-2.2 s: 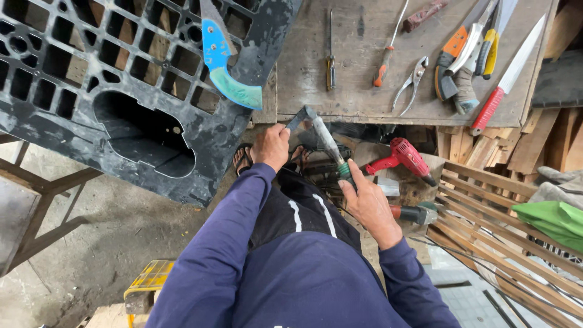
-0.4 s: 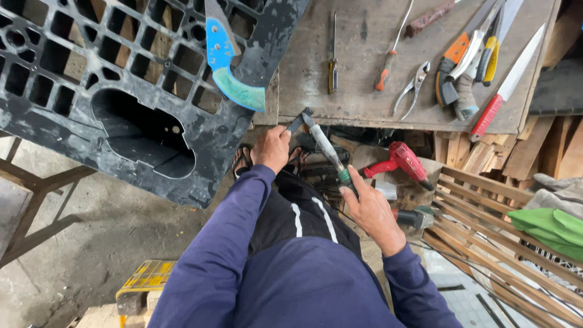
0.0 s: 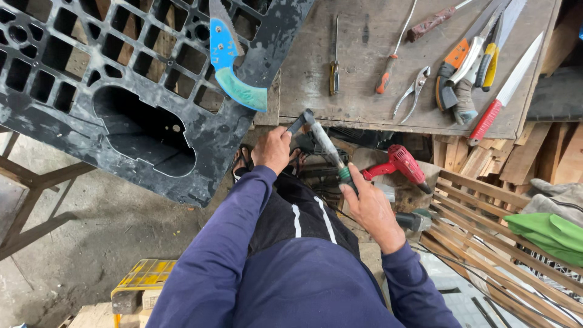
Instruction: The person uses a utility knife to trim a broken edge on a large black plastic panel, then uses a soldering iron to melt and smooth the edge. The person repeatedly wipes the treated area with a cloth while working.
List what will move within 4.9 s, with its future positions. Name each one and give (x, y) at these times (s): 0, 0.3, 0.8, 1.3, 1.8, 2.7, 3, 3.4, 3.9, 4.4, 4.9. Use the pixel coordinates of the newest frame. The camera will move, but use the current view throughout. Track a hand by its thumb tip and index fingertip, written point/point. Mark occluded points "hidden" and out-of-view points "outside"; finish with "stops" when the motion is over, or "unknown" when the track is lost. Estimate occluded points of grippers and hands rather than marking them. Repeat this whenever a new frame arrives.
soldering iron with green collar: (339, 164) (337, 164) (336, 167) (339, 160) (339, 159) (338, 160) (337, 166) (337, 175) (265, 233) (251, 241) (264, 240)
flat black plastic strip: (298, 123) (297, 123) (296, 124) (297, 122) (297, 123) (296, 123) (294, 128) (289, 136) (207, 178) (203, 189) (203, 191)
left hand: (288, 132)/(287, 133) (289, 131)/(287, 131) (289, 129)/(288, 130) (290, 132)/(287, 132) (289, 133)/(287, 133) (288, 134)/(286, 139) (288, 134)/(289, 141) (277, 149)/(281, 148) (199, 191)/(212, 185) (193, 203)/(205, 199) (191, 214)/(190, 195)
right hand: (343, 186)/(351, 163) (341, 186)/(348, 162) (342, 186)/(348, 162) (343, 185)/(351, 162) (342, 182)/(351, 160) (341, 183)/(350, 162) (341, 187)/(348, 165) (345, 208)/(352, 180) (270, 270)/(281, 239) (253, 276)/(265, 245) (266, 274)/(279, 245)

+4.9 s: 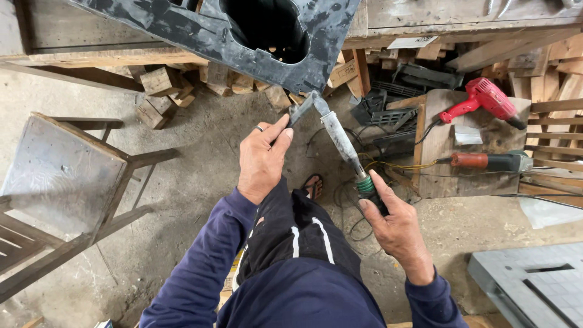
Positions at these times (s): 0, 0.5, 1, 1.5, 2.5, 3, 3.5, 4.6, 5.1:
soldering iron with green collar: (356, 168) (342, 159) (334, 163) (332, 171) (341, 172) (338, 171) (329, 170) (274, 154) (259, 139)
flat black plastic strip: (299, 111) (293, 100) (295, 97) (297, 97) (306, 99) (306, 100) (302, 104) (367, 68) (370, 84)
left hand: (290, 132)/(287, 118) (286, 113)/(284, 97) (287, 109)/(289, 91) (287, 109)/(290, 90) (290, 111)/(295, 93) (290, 114)/(294, 97) (287, 117)/(292, 99) (340, 67)/(362, 52) (341, 80)/(362, 69)
right hand: (361, 203)/(372, 171) (344, 195)/(356, 167) (333, 197)/(350, 169) (329, 205)/(347, 179) (338, 204)/(356, 178) (332, 205)/(350, 180) (323, 206)/(341, 183) (253, 171)/(256, 159) (231, 147)/(250, 141)

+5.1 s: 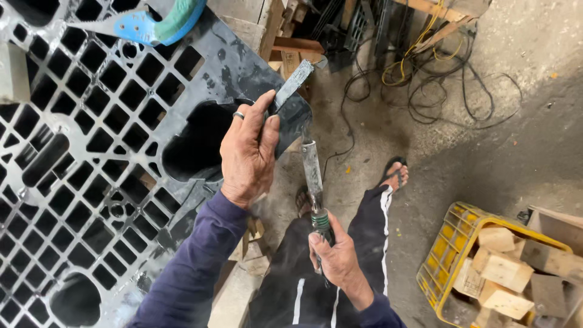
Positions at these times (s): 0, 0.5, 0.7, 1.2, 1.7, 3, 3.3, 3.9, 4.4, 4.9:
soldering iron with green collar: (316, 202) (316, 205) (315, 203) (316, 205) (317, 204) (312, 213) (310, 208) (329, 198) stops
flat black plastic strip: (288, 88) (287, 98) (286, 97) (288, 98) (287, 96) (287, 98) (288, 97) (285, 99) (290, 102) (291, 101)
left hand: (276, 120)/(270, 94) (274, 129)/(270, 105) (272, 129)/(269, 105) (274, 129)/(270, 105) (272, 128)/(270, 105) (271, 129)/(270, 105) (272, 131)/(270, 106) (270, 132)/(267, 107) (274, 132)/(273, 107) (276, 132)/(273, 108)
right hand: (313, 236)/(316, 211) (311, 239)/(314, 212) (310, 240)/(311, 213) (310, 240)/(315, 212) (312, 243)/(315, 217) (316, 254)/(311, 230) (304, 247)/(310, 218) (331, 238)/(326, 218) (340, 240)/(327, 218) (336, 242)/(331, 219)

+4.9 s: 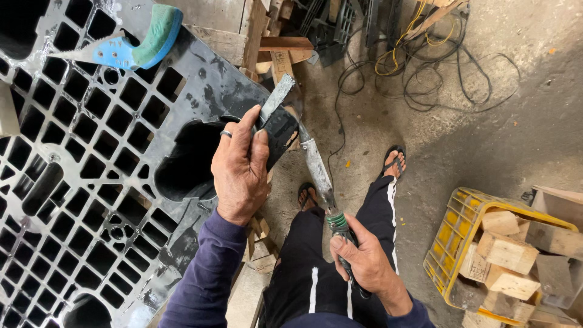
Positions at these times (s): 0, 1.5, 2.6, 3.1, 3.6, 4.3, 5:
soldering iron with green collar: (328, 199) (361, 177) (386, 146) (391, 144) (389, 145) (393, 141) (384, 140)
flat black plastic strip: (274, 100) (279, 164) (280, 155) (280, 150) (280, 150) (276, 153) (278, 155)
left hand: (262, 135)/(257, 110) (277, 180)/(270, 173) (279, 169)/(270, 172) (278, 168)/(275, 177) (279, 170)/(272, 171) (277, 163)/(266, 168) (280, 163)/(271, 169)
right hand: (337, 241)/(330, 217) (365, 218)/(362, 194) (402, 185)/(392, 167) (402, 181)/(396, 158) (416, 178)/(402, 150) (425, 167)/(408, 144) (423, 153)/(402, 142)

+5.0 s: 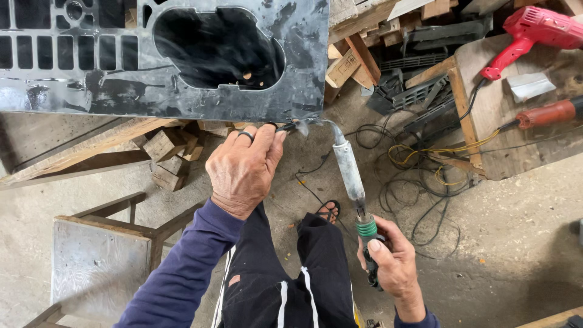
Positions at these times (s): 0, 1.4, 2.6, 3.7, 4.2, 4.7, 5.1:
soldering iron with green collar: (359, 203) (355, 196) (344, 206) (333, 207) (331, 205) (332, 203) (334, 211)
flat black plastic strip: (290, 127) (297, 127) (308, 126) stops
left hand: (283, 134)/(271, 129) (286, 137)/(274, 133) (298, 134)/(281, 147) (297, 136)/(279, 150) (299, 137)/(277, 150) (299, 136)/(281, 147) (299, 137)/(285, 141)
right hand: (371, 242)/(366, 218) (361, 234)/(370, 207) (346, 242)/(352, 217) (334, 242)/(346, 219) (329, 241)/(342, 218) (331, 238)/(344, 215) (336, 245)/(345, 222)

